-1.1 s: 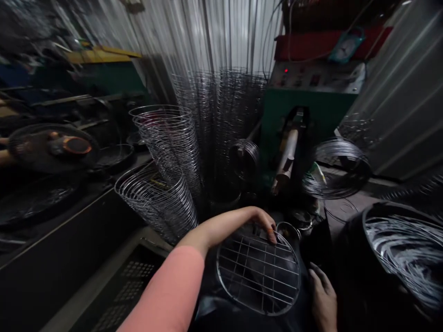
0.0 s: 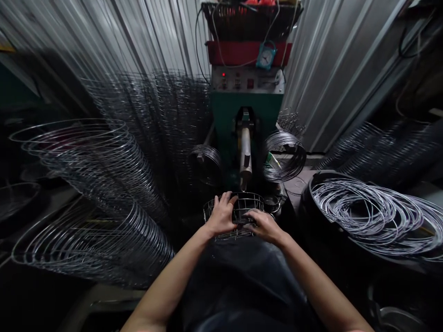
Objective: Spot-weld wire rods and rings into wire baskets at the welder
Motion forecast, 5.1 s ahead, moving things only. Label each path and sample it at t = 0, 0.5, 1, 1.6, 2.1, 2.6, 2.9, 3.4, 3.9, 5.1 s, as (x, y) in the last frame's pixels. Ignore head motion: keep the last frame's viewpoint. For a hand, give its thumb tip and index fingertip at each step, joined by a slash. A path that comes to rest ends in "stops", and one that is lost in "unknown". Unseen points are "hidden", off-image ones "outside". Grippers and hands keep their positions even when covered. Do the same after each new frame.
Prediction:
round wire basket: (235, 215) (237, 212) (236, 206) (235, 195) (237, 193) (234, 211) (239, 214) (244, 211) (245, 207) (242, 196)
left hand: (239, 226)/(238, 198) (238, 220)/(237, 193) (239, 210)/(236, 187) (239, 197)/(234, 177) (223, 212)/(213, 185) (222, 228)/(216, 199) (232, 230)/(231, 201) (234, 223)/(234, 196) (236, 213)/(234, 189) unknown
right hand: (246, 225)/(242, 218) (248, 218)/(242, 216) (246, 208)/(241, 206) (264, 225)/(261, 222) (276, 248)/(277, 246) (245, 233)/(239, 233) (246, 221)/(241, 216) (249, 220)/(242, 219) (249, 210)/(243, 208) (283, 250)/(281, 242)

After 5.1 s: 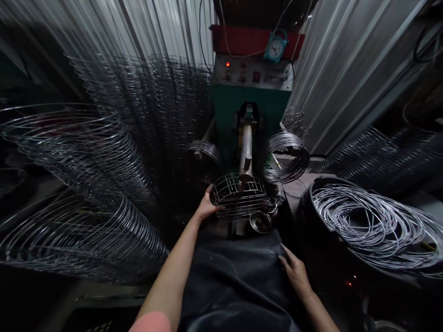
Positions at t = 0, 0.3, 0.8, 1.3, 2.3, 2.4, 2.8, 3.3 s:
round wire basket: (240, 198) (239, 195) (236, 210) (240, 218) (241, 214) (241, 212) (241, 209) (239, 199)
right hand: (279, 257)/(277, 247) (274, 257)/(273, 251) (250, 244)/(248, 237) (249, 238)/(239, 235) (245, 221)/(239, 219) (245, 218)/(239, 215) (245, 215)/(240, 213) (242, 205)/(239, 204)

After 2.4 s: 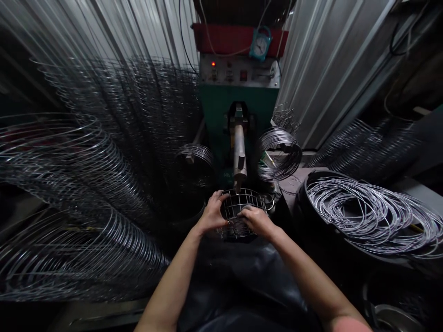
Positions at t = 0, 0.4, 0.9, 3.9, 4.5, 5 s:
round wire basket: (239, 213) (238, 211) (236, 201) (231, 197) stops
bunch of short wire rods: hidden hidden hidden (405, 322) (300, 258) (301, 251)
left hand: (230, 223)/(229, 195) (231, 219)/(230, 194) (229, 213)/(226, 188) (207, 244)/(202, 235) (204, 237)/(199, 231) (223, 215)/(205, 194)
right hand: (243, 219)/(237, 217) (243, 217)/(237, 215) (239, 206)/(236, 205) (389, 305)/(386, 303) (299, 250)/(300, 251) (297, 246)/(298, 241)

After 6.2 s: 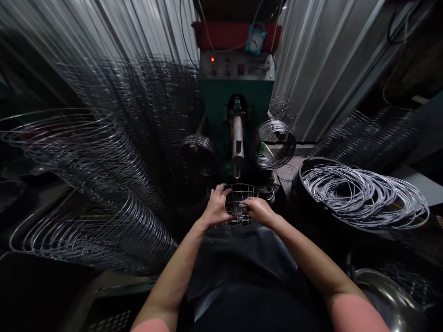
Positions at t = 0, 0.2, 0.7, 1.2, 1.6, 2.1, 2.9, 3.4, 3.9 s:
round wire basket: (235, 204) (234, 203) (233, 199) (235, 193) (233, 187) (233, 182) (229, 181) (232, 199) (234, 202)
bunch of short wire rods: (243, 205) (245, 207) (241, 203) (242, 192) (241, 185) (260, 203) (277, 216) (247, 211) (244, 206)
left hand: (234, 216)/(232, 190) (232, 214)/(231, 189) (231, 209)/(229, 184) (233, 199)/(230, 177) (233, 193)/(228, 173) (232, 187)/(224, 168) (225, 198)/(206, 179) (225, 213)/(223, 189) (233, 212)/(232, 187)
right hand: (243, 208)/(239, 208) (241, 210)/(236, 208) (243, 209)/(235, 205) (242, 197)/(235, 194) (241, 190)/(235, 187) (256, 199)/(255, 198) (269, 217)/(269, 216) (245, 215)/(240, 217) (242, 212)/(237, 206)

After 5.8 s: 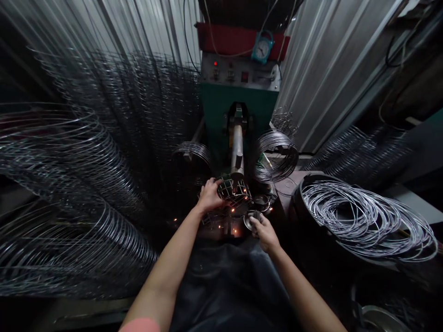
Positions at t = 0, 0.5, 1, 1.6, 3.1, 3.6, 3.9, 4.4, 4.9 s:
round wire basket: (227, 197) (226, 197) (223, 193) (228, 223) (232, 211) (232, 203) (231, 201) (228, 196) (228, 206)
bunch of short wire rods: (254, 221) (267, 236) (268, 250) (234, 227) (239, 214) (246, 205) (264, 232) (275, 243) (266, 255)
left hand: (228, 204)/(222, 181) (217, 213)/(208, 181) (212, 209)/(200, 188) (218, 234)/(222, 207) (226, 215)/(226, 191) (228, 208)/(225, 184) (227, 207)/(225, 183) (227, 197)/(222, 178) unknown
right hand: (249, 216)/(249, 214) (264, 226)/(264, 224) (263, 247)/(263, 245) (233, 230)/(228, 229) (238, 216)/(233, 213) (241, 207)/(239, 200) (262, 232)/(260, 228) (273, 234)/(273, 234) (263, 254)/(261, 251)

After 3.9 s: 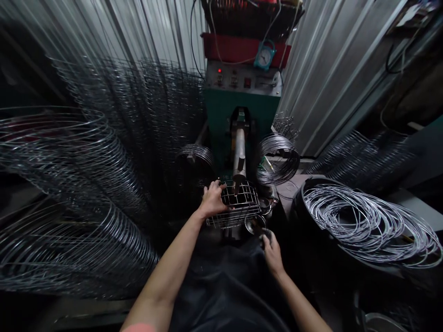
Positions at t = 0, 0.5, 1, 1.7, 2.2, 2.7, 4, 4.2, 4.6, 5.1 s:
round wire basket: (232, 203) (230, 198) (230, 209) (230, 226) (238, 223) (236, 213) (233, 196) (231, 200) (225, 208) (228, 225)
bunch of short wire rods: (265, 235) (275, 247) (267, 259) (233, 225) (242, 226) (241, 214) (283, 240) (283, 239) (274, 250) (237, 225)
left hand: (228, 209)/(227, 185) (229, 199)/(224, 180) unknown
right hand: (263, 235)/(261, 230) (273, 237)/(274, 237) (263, 257)/(262, 254) (234, 227)/(230, 227) (238, 229)/(235, 227) (236, 218)/(235, 217) (281, 236)/(281, 233) (283, 235)/(282, 233) (269, 252)/(266, 245) (237, 229)/(231, 230)

